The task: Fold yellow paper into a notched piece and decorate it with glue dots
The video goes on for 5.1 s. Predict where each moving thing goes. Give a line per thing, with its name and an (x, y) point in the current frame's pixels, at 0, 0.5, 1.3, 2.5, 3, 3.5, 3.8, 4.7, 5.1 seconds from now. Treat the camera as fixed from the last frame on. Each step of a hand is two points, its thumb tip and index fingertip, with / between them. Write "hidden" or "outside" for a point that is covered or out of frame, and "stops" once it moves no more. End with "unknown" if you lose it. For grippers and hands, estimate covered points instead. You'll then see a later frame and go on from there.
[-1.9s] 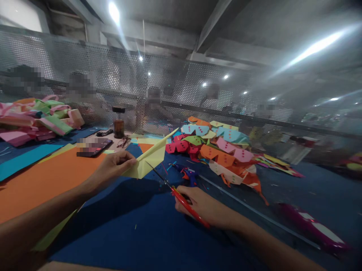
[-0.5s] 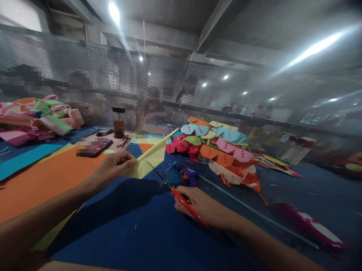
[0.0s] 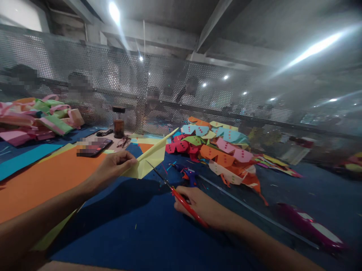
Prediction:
folded yellow paper: (143, 163) (142, 163) (142, 164) (136, 152) (134, 149) (139, 163) (143, 175) (157, 211) (156, 212)
red and yellow scissors: (178, 196) (178, 196) (177, 197) (177, 190) (157, 151) (152, 149) (149, 149) stops
left hand: (138, 160)/(135, 165) (137, 160)/(134, 166) (138, 160)/(134, 166) (135, 154)/(129, 159) (132, 151)/(127, 157) (138, 159)/(133, 166) (141, 170)/(136, 174) (150, 197)/(149, 202) (151, 201)/(150, 199)
right hand: (175, 205)/(184, 207) (175, 204)/(184, 207) (177, 207)/(187, 211) (173, 198)/(183, 202) (156, 153)/(161, 152) unknown

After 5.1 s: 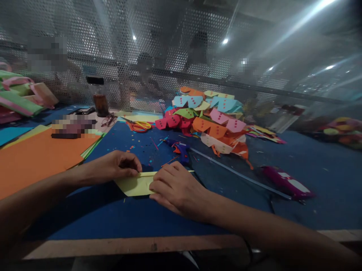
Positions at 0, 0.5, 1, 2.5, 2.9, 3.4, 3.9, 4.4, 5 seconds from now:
left hand: (140, 176)/(141, 174) (136, 175)/(138, 178) (137, 176)/(143, 184) (143, 179)/(144, 184) (144, 179)/(144, 184) (142, 178)/(144, 183) (144, 179)/(144, 183) (144, 179)/(144, 182) (144, 179)/(146, 180)
right hand: (152, 195)/(153, 190) (150, 196)/(153, 192) (153, 191)/(152, 192) (158, 190)/(158, 192) (150, 190)/(156, 191) (155, 189)/(157, 192) stops

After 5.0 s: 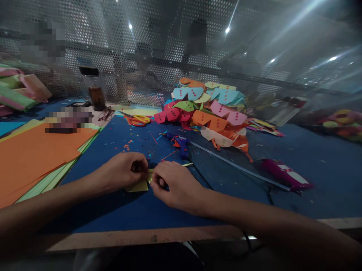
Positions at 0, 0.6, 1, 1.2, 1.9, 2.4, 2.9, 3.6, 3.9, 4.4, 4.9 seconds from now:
right hand: (156, 184)/(158, 186) (155, 182)/(148, 182) (155, 182)/(149, 183) (155, 183)/(150, 185) (159, 189)/(157, 192) (160, 185)/(156, 189) (159, 188)/(160, 192) (162, 188)/(159, 192) (163, 187)/(154, 187) (161, 186)/(152, 186) (161, 189)/(156, 191)

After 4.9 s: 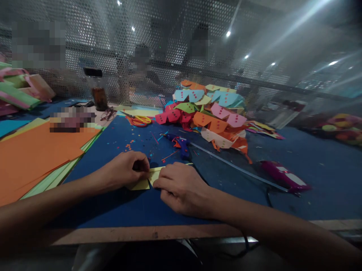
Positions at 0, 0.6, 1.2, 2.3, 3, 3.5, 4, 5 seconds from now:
folded yellow paper: (149, 178) (149, 179) (149, 178) (149, 179) (147, 187) (146, 185) (145, 184) (142, 185)
left hand: (146, 173)/(146, 173) (144, 171)/(147, 172) (147, 172)/(147, 172) (143, 172)/(147, 173) (141, 195)/(142, 190) (138, 191)/(142, 193) (136, 192)/(139, 192) (134, 191)/(135, 195)
right hand: (162, 188)/(157, 190) (163, 187)/(156, 189) (164, 186)/(159, 190) (163, 183)/(156, 184) (159, 176)/(160, 178) (156, 180)/(152, 178) (149, 177)/(150, 175) (146, 182)/(144, 182)

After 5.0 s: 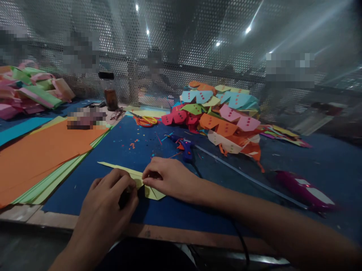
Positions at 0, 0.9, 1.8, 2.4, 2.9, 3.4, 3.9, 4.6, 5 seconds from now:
left hand: (133, 188)/(134, 192) (134, 187)/(140, 184) (132, 195)/(138, 190) (133, 197)/(138, 191) (133, 198)/(138, 194) (133, 201)/(139, 197) (129, 206)/(140, 194) (143, 223)/(147, 193) (146, 233)/(147, 195)

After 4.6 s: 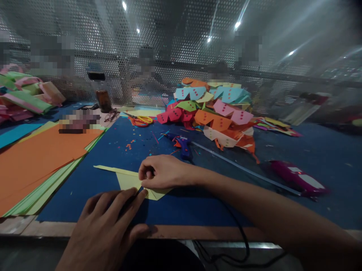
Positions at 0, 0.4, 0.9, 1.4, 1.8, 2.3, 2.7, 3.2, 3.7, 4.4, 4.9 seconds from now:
folded yellow paper: (139, 183) (140, 183) (137, 181) (139, 183) (137, 181) (139, 183) (140, 183) (143, 183) (143, 180) (143, 165) (138, 150)
left hand: (145, 224)/(146, 193) (148, 233)/(147, 195) (147, 236)/(146, 195) (145, 232)/(147, 197) (144, 235)/(147, 198) (144, 233)/(148, 198) (144, 231)/(148, 199) (144, 232)/(147, 197) (130, 207)/(137, 185) (143, 159)/(142, 164) (144, 144)/(137, 153)
right hand: (145, 184)/(142, 182) (146, 180)/(142, 181) (141, 184)/(142, 180) (145, 186)/(142, 180) (139, 187)/(142, 180) (145, 182)/(142, 181) (146, 184)/(142, 181) (148, 175)/(148, 175) (148, 173)/(147, 173) (153, 150)/(156, 153) (164, 122)/(170, 117)

